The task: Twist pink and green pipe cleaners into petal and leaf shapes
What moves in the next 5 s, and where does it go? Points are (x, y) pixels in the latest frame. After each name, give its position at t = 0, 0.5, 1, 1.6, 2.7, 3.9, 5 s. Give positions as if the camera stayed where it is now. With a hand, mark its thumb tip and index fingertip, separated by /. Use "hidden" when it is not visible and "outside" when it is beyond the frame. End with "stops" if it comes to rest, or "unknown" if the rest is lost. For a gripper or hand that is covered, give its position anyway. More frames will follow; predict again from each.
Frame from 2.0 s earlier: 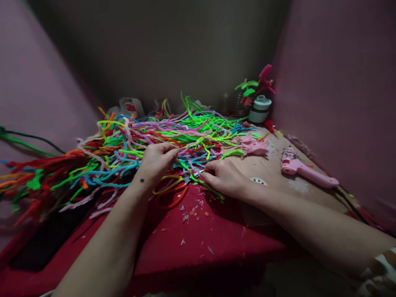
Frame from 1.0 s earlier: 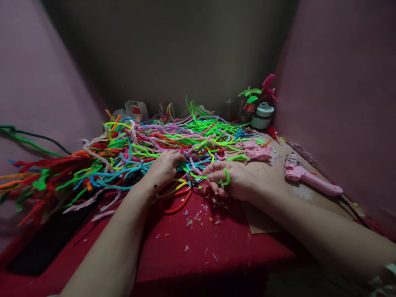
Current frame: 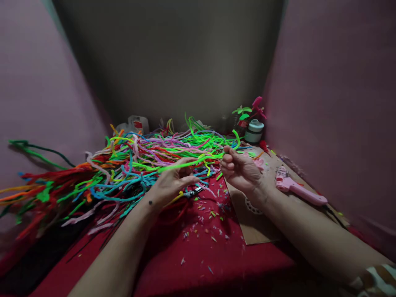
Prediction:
green pipe cleaner: (203, 158) (201, 159) (202, 159) (198, 177) (197, 172) (197, 175) (189, 167)
left hand: (198, 177)/(198, 163) (196, 167)/(195, 177) (194, 160)/(201, 164) (199, 163)/(201, 166) (199, 164)/(199, 166) (200, 166)/(198, 177) (204, 172)/(193, 184)
right hand: (227, 152)/(225, 150) (225, 150)/(225, 151) (217, 158)/(216, 160) (204, 181)/(205, 178) (204, 181)/(203, 180) (200, 189)/(205, 189) (201, 187)/(206, 191)

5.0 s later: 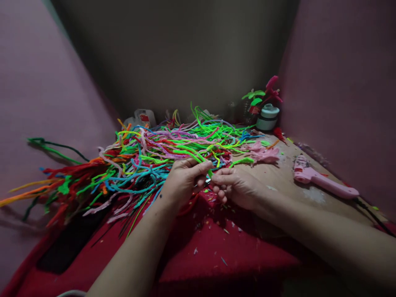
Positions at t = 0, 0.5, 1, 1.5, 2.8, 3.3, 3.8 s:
green pipe cleaner: (197, 158) (200, 159) (199, 159) (198, 161) (204, 156) (206, 163) (202, 162)
left hand: (213, 163)/(201, 176) (213, 164)/(200, 177) (211, 163)/(200, 178) (219, 169)/(215, 170) (214, 163)/(210, 170) (218, 170)/(211, 177) (211, 163)/(205, 175)
right hand: (211, 179)/(216, 182) (212, 175)/(212, 178) (211, 178)/(215, 175) (214, 177)/(216, 171) (214, 175)/(214, 173) (213, 178)/(214, 176) (209, 180)/(214, 192)

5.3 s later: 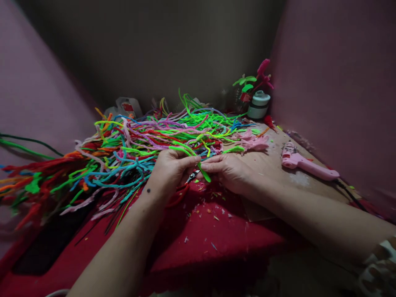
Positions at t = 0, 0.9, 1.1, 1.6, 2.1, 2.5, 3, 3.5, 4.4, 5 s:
green pipe cleaner: (194, 156) (205, 163) (201, 165) (201, 158) (201, 156) (199, 154) (200, 162) (203, 164) (204, 164) (201, 164)
left hand: (203, 158)/(191, 169) (199, 162)/(200, 163) (199, 167)/(196, 173) (200, 158)/(196, 160) (205, 161)/(197, 170) (199, 157)/(195, 161) (201, 165)/(200, 171) (200, 161)/(200, 167) (202, 159)/(200, 161) (197, 155)/(197, 161)
right hand: (200, 169)/(201, 172) (207, 168)/(209, 169) (205, 169)/(209, 175) (207, 159)/(207, 166) (207, 164)/(208, 172) (203, 161)/(205, 168) (205, 160)/(196, 158) (203, 167)/(203, 172) (201, 169)/(206, 173) (201, 172)/(206, 183)

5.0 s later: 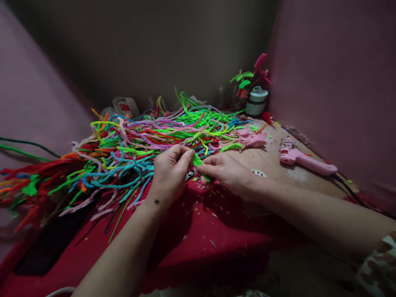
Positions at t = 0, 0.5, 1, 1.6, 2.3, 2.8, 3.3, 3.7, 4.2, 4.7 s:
green pipe cleaner: (197, 163) (196, 164) (194, 164) (198, 164) (204, 150) (201, 156) (201, 160) (202, 162) (206, 158) (202, 155)
left hand: (194, 153)/(194, 159) (194, 152)/(194, 162) (193, 151)/(191, 163) (199, 152)/(200, 154) (202, 162)/(206, 164) (200, 168)/(202, 169) (195, 170)/(195, 175) (197, 172)/(197, 176) (202, 170)/(207, 170) (200, 159)/(194, 151)
right hand: (198, 171)/(203, 181) (193, 174)/(201, 184) (192, 172)/(196, 182) (198, 165)/(206, 171) (204, 157)/(210, 155) (204, 165)/(205, 164) (204, 169)/(210, 172) (205, 171)/(209, 175) (201, 168)/(208, 172) (202, 164)/(206, 166)

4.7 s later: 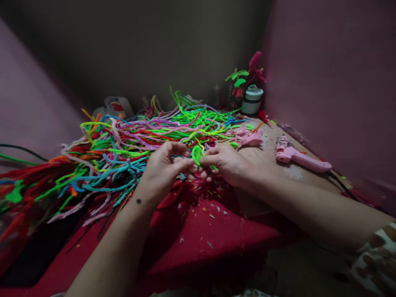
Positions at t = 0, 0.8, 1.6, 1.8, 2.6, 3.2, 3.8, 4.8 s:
left hand: (196, 160)/(189, 151) (202, 166)/(198, 159) (198, 174)/(197, 178) (197, 177)/(196, 178) (200, 164)/(195, 169) (196, 164)/(193, 163) (198, 165)/(193, 164) (200, 166)/(193, 166)
right hand: (198, 165)/(202, 166) (198, 161)/(199, 166) (198, 154)/(208, 156) (198, 156)/(207, 156) (197, 154)/(206, 162) (199, 152)/(203, 152) (197, 159)/(199, 161) (205, 160)/(207, 168)

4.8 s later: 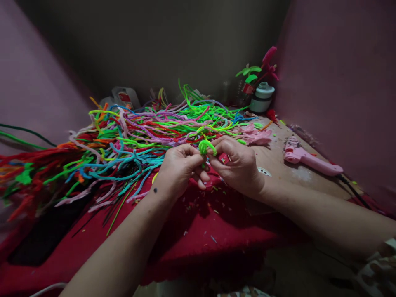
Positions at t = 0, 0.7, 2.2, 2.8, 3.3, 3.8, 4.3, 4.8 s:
green pipe cleaner: (205, 148) (205, 143) (212, 157) (205, 145) (201, 158) (201, 155) (201, 155) (207, 146)
left hand: (208, 160)/(201, 159) (206, 156)/(202, 155) (214, 165)/(207, 170) (209, 159)/(201, 166) (202, 154)/(201, 157) (200, 149)/(200, 152) (203, 153)/(203, 156) (206, 161)/(201, 166)
right hand: (214, 154)/(216, 162) (207, 148)/(213, 160) (210, 142)/(213, 151) (203, 153)/(210, 161) (199, 161)/(211, 173) (201, 161)/(209, 168) (202, 163)/(206, 168) (203, 153)/(207, 159)

